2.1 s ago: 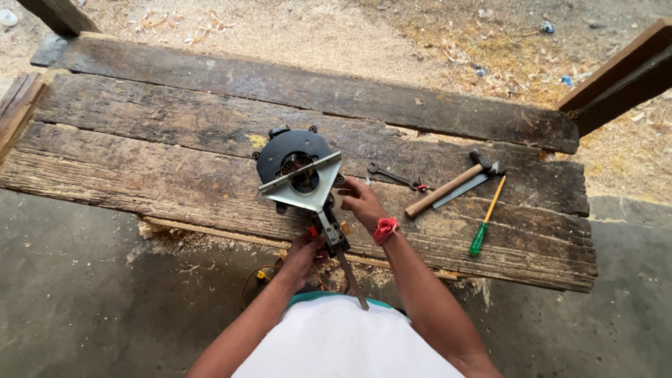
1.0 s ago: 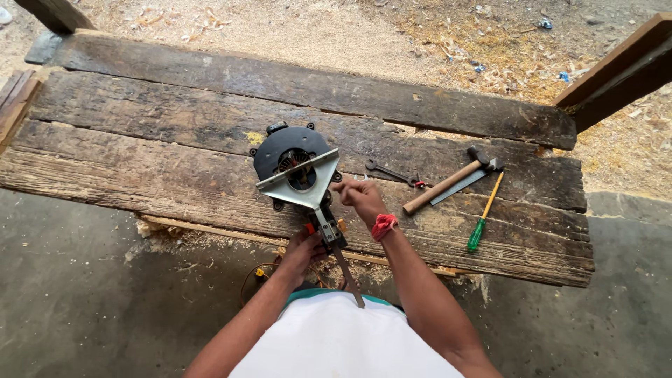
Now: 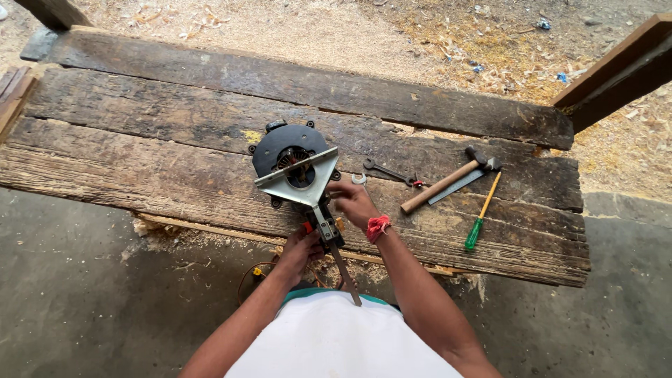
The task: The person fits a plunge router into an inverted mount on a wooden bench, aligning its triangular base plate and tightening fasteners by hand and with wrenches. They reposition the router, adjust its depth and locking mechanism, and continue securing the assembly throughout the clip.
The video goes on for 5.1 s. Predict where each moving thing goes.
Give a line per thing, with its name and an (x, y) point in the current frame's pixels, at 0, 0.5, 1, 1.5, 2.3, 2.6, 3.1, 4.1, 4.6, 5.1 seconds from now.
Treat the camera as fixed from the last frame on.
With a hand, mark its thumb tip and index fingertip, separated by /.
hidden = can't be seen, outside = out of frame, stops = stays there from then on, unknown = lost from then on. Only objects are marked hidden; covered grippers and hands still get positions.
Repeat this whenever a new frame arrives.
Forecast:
right hand: (340, 202)/(328, 190) (340, 200)/(329, 189) (337, 196)/(329, 187) (336, 195)/(330, 195) (334, 196)/(325, 195) (321, 204)/(322, 190) (318, 200)/(323, 188) stops

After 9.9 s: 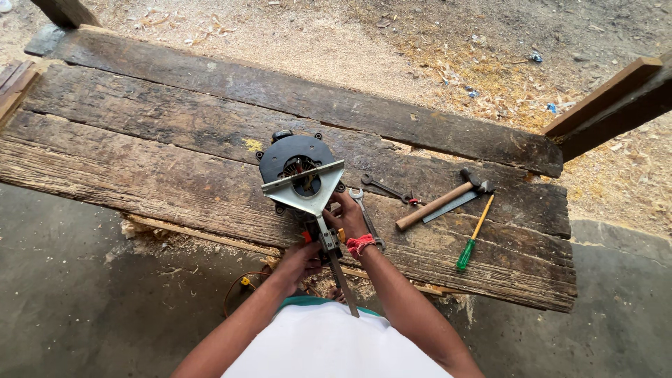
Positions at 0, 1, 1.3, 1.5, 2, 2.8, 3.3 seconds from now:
left hand: (319, 242)/(323, 243) (324, 247)/(325, 246) (299, 232)/(306, 235) (251, 170)/(260, 182) (268, 155)/(271, 155) (271, 151)/(271, 158) (264, 147)/(273, 160)
right hand: (323, 210)/(326, 194) (324, 212)/(330, 197) (337, 208)/(326, 193) (324, 213)/(326, 199) stops

